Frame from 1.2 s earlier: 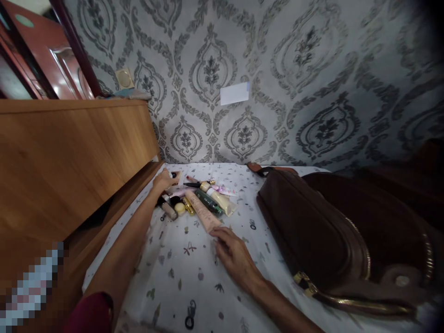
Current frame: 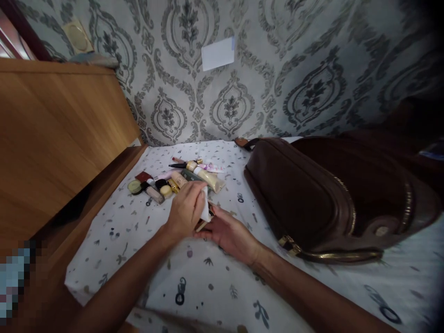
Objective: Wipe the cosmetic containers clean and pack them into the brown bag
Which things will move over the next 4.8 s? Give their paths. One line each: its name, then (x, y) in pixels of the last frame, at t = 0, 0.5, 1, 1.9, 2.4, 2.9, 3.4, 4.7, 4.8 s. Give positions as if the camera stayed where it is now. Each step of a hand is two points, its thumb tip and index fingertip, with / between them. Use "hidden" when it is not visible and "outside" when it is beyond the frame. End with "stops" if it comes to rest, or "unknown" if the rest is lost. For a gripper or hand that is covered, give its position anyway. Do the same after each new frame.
square gold compact case: (205, 220) (202, 203) (210, 196) (214, 193) (212, 208) (204, 206) (207, 211) stops
white wipe: (205, 205) (195, 202) (200, 199) (217, 211) (205, 196) (194, 200) (203, 201) (206, 200) (206, 203)
left hand: (202, 192)/(210, 185) (191, 188)/(199, 185) (207, 202)/(203, 181) (212, 212)/(222, 191) (202, 200)/(207, 192) (193, 187)/(198, 194) (217, 215)/(208, 186) (214, 216)/(216, 191) (216, 215)/(217, 195)
right hand: (210, 205)/(200, 208) (216, 200)/(200, 201) (220, 196)/(214, 202) (218, 195)/(209, 194) (214, 202)/(206, 197) (214, 202)/(204, 195) (209, 206)/(201, 196) (201, 225)/(203, 203) (200, 224)/(204, 206)

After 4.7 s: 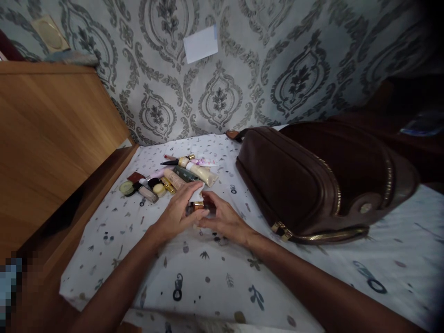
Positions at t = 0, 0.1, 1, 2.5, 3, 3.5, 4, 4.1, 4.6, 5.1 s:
square gold compact case: (199, 205) (199, 205) (199, 209) (199, 209) (195, 205) (200, 203) (213, 198) (204, 206) (201, 208) (211, 196)
white wipe: (197, 194) (197, 197) (192, 195) (194, 193) (182, 192) (198, 194) (205, 199) (201, 195) (197, 195) (202, 193)
left hand: (206, 210)/(206, 184) (208, 209)/(208, 188) (203, 202)/(202, 185) (199, 198)/(200, 183) (189, 188)/(193, 185) (193, 192)/(205, 185) (203, 203)/(211, 195) (200, 199)/(208, 192) (195, 194)/(202, 187) (198, 197)/(206, 188)
right hand: (195, 220)/(196, 197) (194, 219)/(197, 200) (193, 222)/(195, 190) (198, 224)/(197, 194) (197, 221)/(195, 193) (193, 216)/(199, 189) (198, 211)/(205, 182) (196, 217)/(205, 179) (197, 219)/(202, 180) (198, 208)/(210, 185)

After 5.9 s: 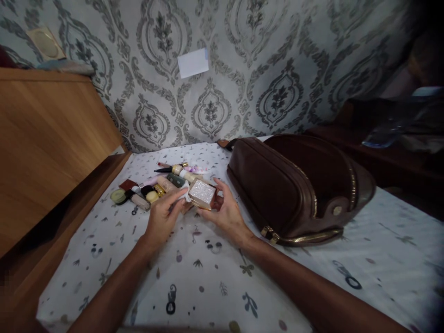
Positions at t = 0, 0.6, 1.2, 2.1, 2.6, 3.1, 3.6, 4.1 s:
square gold compact case: (202, 194) (202, 198) (197, 218) (202, 210) (196, 202) (212, 203) (208, 208) (203, 190)
white wipe: (185, 192) (193, 202) (192, 202) (193, 210) (184, 195) (203, 192) (202, 198) (204, 202)
left hand: (183, 199)/(188, 190) (196, 214)/(205, 209) (194, 207)/(201, 204) (195, 209)/(200, 202) (184, 197)/(188, 195) (200, 210)/(211, 206) (195, 213)/(205, 210) (197, 225)/(207, 220)
right hand: (197, 209)/(211, 179) (196, 211)/(210, 179) (193, 228)/(195, 186) (192, 223)/(200, 182) (194, 211)/(196, 196) (198, 207)/(202, 200) (196, 213)/(204, 216) (209, 193)/(212, 203)

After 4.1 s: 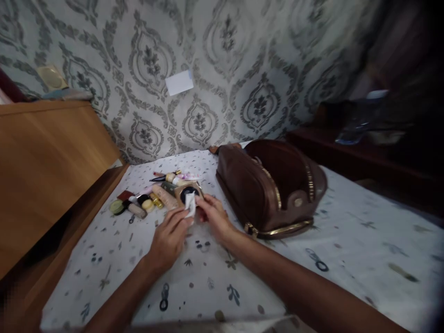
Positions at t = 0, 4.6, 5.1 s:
white wipe: (190, 204) (200, 230) (200, 231)
left hand: (184, 224)/(193, 220) (197, 229)/(202, 224) (197, 229)/(201, 224)

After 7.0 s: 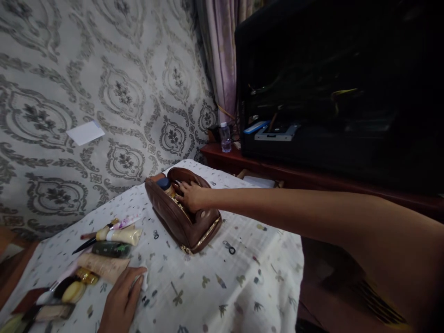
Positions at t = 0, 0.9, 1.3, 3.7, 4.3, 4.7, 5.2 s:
white wipe: (144, 280) (143, 280) hidden (84, 276) (116, 276) (108, 283) (99, 291)
amber bottle with white cap: (31, 301) (31, 301) (31, 301) (111, 271) (111, 277) (111, 283) (117, 278)
left hand: (141, 281)/(145, 271) (140, 277)/(146, 271) (142, 274)/(147, 272) (70, 271)/(89, 258) (112, 273)/(120, 276) (83, 270)/(91, 280) (100, 276)/(100, 286)
right hand: (190, 209)/(175, 199) (205, 233)/(196, 226) (193, 245)/(179, 242) (104, 279)/(108, 269) (114, 289)/(120, 280) (109, 293)/(115, 274) (98, 297)/(115, 282)

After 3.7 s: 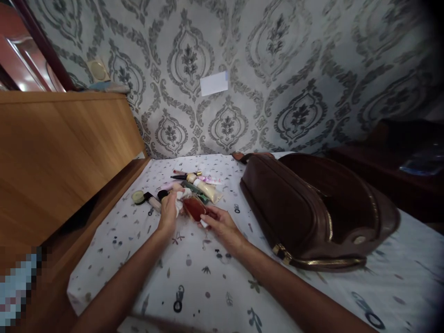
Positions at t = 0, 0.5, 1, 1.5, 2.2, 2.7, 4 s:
white wipe: (181, 199) (205, 218) (199, 218) (193, 218) (196, 218) (198, 218) hidden
amber bottle with white cap: (195, 209) (193, 214) (191, 218) (201, 220) (188, 218) (199, 219) (197, 220)
left hand: (177, 190)/(185, 189) (205, 214)/(204, 220) (182, 195)/(182, 205) (196, 209)/(194, 216) (180, 202)/(182, 207) (195, 218)/(200, 213) (188, 219)/(194, 210)
right hand: (199, 214)/(198, 208) (198, 225)/(202, 222) (197, 225)/(201, 214) (193, 223)/(202, 221) (195, 225)/(194, 216) (198, 221)/(199, 220) (204, 218)/(206, 214)

